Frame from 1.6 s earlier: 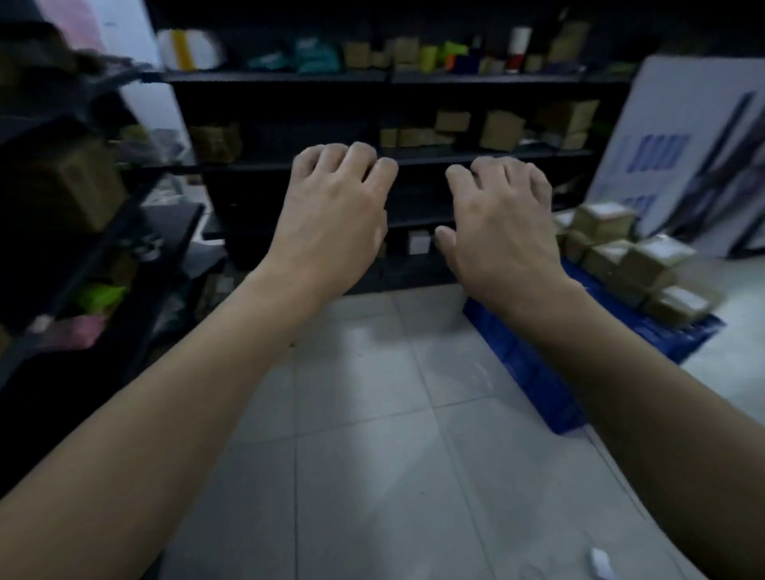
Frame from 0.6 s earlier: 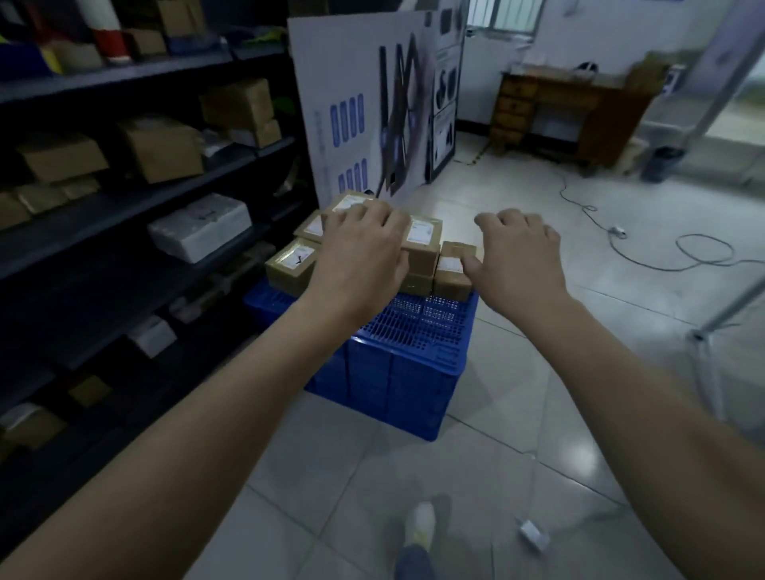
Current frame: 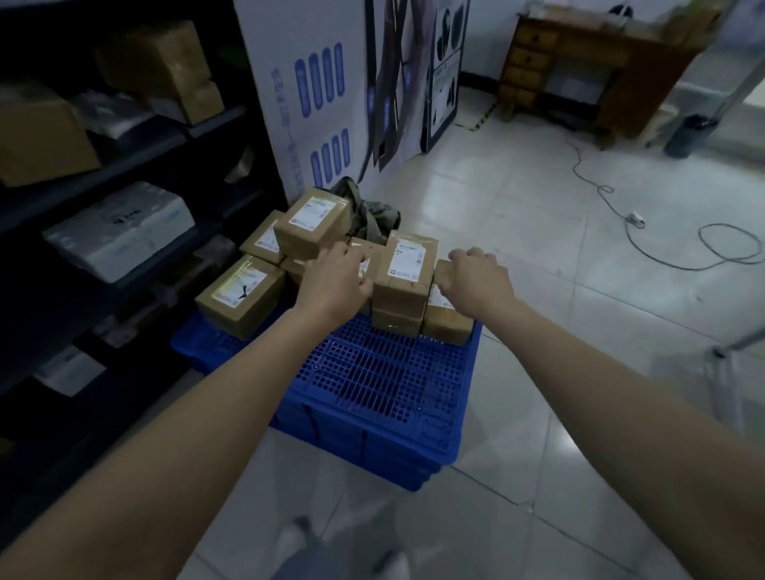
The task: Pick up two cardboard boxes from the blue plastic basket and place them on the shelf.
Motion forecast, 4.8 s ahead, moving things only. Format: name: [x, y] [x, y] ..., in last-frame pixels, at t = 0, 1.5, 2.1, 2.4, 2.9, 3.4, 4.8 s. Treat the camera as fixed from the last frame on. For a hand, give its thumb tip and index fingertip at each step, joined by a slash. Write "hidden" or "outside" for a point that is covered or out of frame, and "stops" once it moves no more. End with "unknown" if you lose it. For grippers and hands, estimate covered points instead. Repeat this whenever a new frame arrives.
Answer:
cardboard box with white label and S-shaped scribble: [313, 222] [320, 227] [338, 236] [355, 239] [347, 214] [257, 144] hidden
cardboard box marked 1-8: [405, 273] [408, 269] [407, 271] [401, 271] [400, 239] [344, 161] hidden
left hand: [367, 273]/[363, 255] [313, 227]/[297, 223] [330, 230]/[331, 232] [342, 234]/[341, 229] [332, 207]/[329, 205] [236, 138]/[225, 136] unknown
right hand: [442, 277]/[452, 260] [414, 253]/[414, 268] [416, 254]/[414, 269] [408, 253]/[403, 266] [407, 227]/[399, 238] [357, 145]/[348, 156] unknown

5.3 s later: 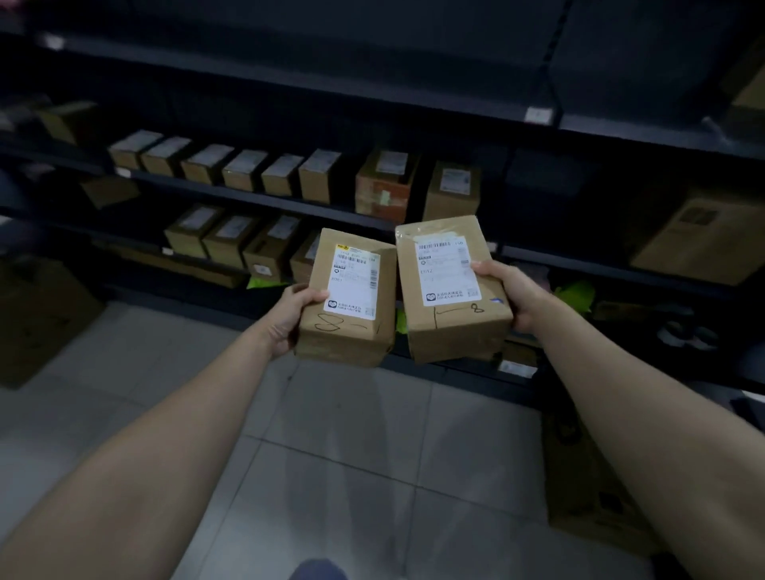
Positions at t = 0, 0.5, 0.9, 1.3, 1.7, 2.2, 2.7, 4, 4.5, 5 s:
cardboard box with white label and S-shaped scribble: [349, 297] [332, 286] [346, 269] [363, 263] [367, 268] [364, 266] [364, 266] hidden hidden hidden
cardboard box marked 1-8: [451, 287] [415, 291] [407, 281] [411, 274] [410, 278] [409, 288] [409, 288] hidden hidden hidden
left hand: [331, 294]/[318, 289] [319, 277]/[306, 275] [338, 258]/[331, 259] [359, 252]/[360, 256] [361, 255]/[355, 261] [356, 260]/[352, 255] [416, 218]/[430, 209] unknown
right hand: [468, 268]/[460, 276] [421, 272]/[419, 286] [414, 265]/[410, 270] [418, 260]/[415, 268] [420, 264]/[416, 268] [422, 275]/[429, 276] [440, 211]/[452, 204] unknown

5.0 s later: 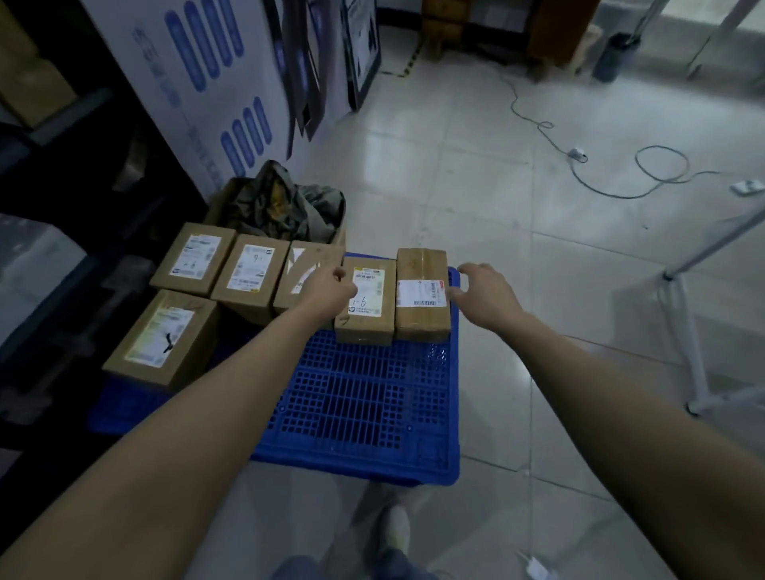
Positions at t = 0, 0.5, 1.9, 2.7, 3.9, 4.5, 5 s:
cardboard box with yellow-edged label marked 1-6: [366, 300] [366, 300] [373, 301] [324, 207] hidden hidden hidden
taped cardboard box with red-cornered label: [422, 294] [422, 294] [429, 296] [410, 205] hidden hidden hidden
left hand: [354, 285]/[345, 272] [361, 306]/[353, 297] [365, 297]/[343, 296] [303, 201]/[315, 211] unknown
right hand: [447, 286]/[460, 268] [439, 307]/[443, 297] [427, 308]/[456, 299] [416, 217]/[440, 213] unknown

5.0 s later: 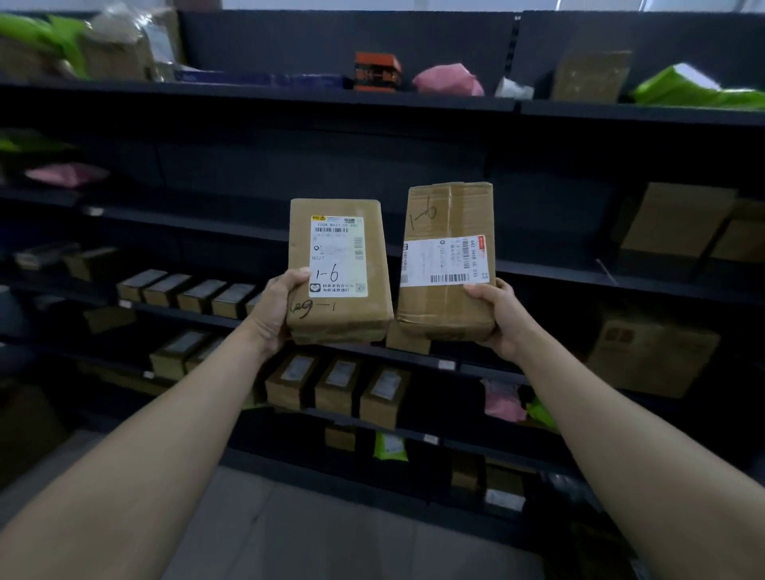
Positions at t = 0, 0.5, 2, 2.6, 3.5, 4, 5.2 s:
cardboard box with yellow-edged label marked 1-6: [338, 270] [339, 212] [359, 210] stops
taped cardboard box with red-cornered label: [446, 261] [423, 216] stops
left hand: [312, 273]/[332, 276] [321, 208]/[336, 219] [369, 171]/[369, 164] [575, 253]/[614, 229] unknown
right hand: [461, 287]/[478, 280] [426, 227]/[442, 231] [415, 192]/[426, 188] [610, 335]/[678, 336] unknown

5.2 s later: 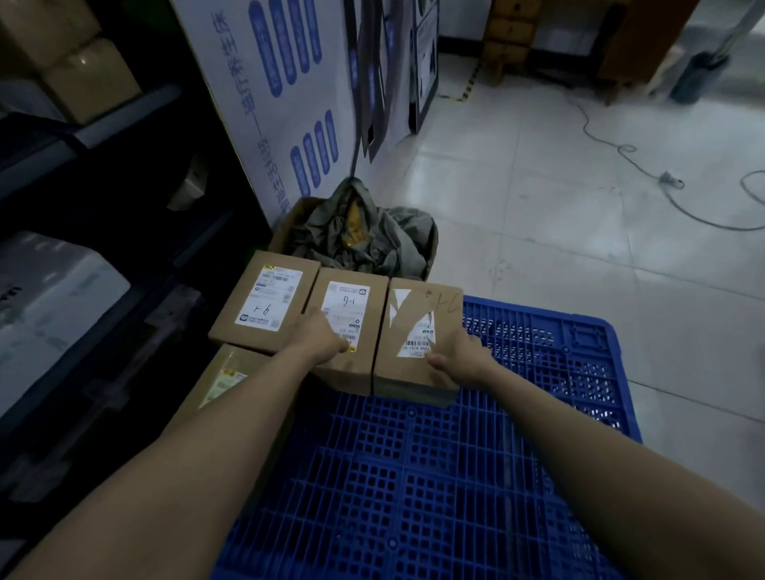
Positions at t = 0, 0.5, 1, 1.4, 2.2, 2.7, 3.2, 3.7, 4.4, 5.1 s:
cardboard box with white label marked 1-6: [344, 325] [360, 332] [368, 268] [195, 51] hidden hidden hidden hidden hidden hidden
cardboard box with torn label: [418, 338] [442, 339] [471, 284] [420, 61] hidden hidden hidden hidden hidden hidden
left hand: [347, 346]/[326, 322] [364, 333]/[331, 322] [360, 267]/[327, 251] outside/[147, 40] unknown
right hand: [427, 354]/[456, 331] [444, 329]/[444, 338] [482, 280]/[491, 276] [446, 31]/[460, 30] unknown

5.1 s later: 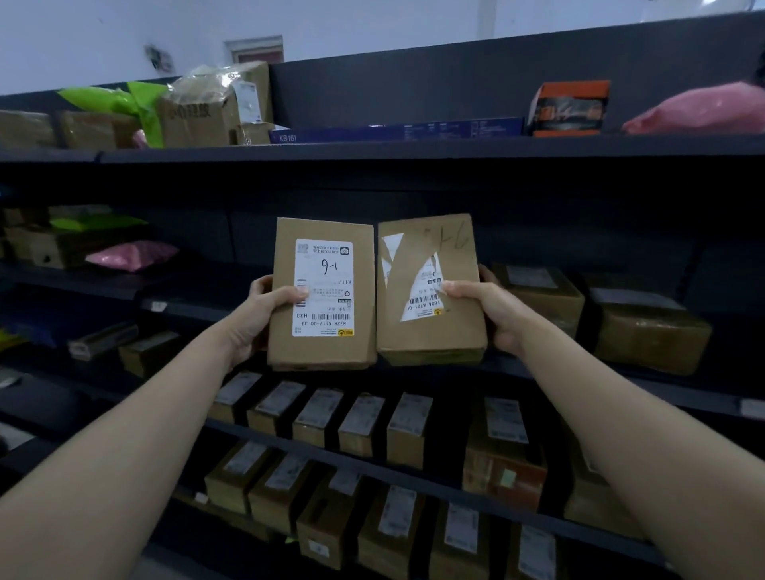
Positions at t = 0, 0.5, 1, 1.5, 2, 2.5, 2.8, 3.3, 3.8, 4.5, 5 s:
cardboard box with white label marked 1-6: [323, 293] [317, 261] [324, 276] [330, 287] hidden hidden hidden hidden hidden hidden hidden
cardboard box with torn label: [429, 288] [404, 266] [410, 282] [408, 290] [408, 290] hidden hidden hidden hidden hidden hidden
left hand: [307, 294]/[286, 280] [315, 250]/[322, 264] [319, 253]/[322, 273] [360, 236]/[359, 230] [610, 276]/[619, 245] unknown
right hand: [437, 291]/[456, 269] [407, 254]/[413, 263] [419, 258]/[429, 277] [423, 258]/[438, 250] [656, 330]/[689, 296] unknown

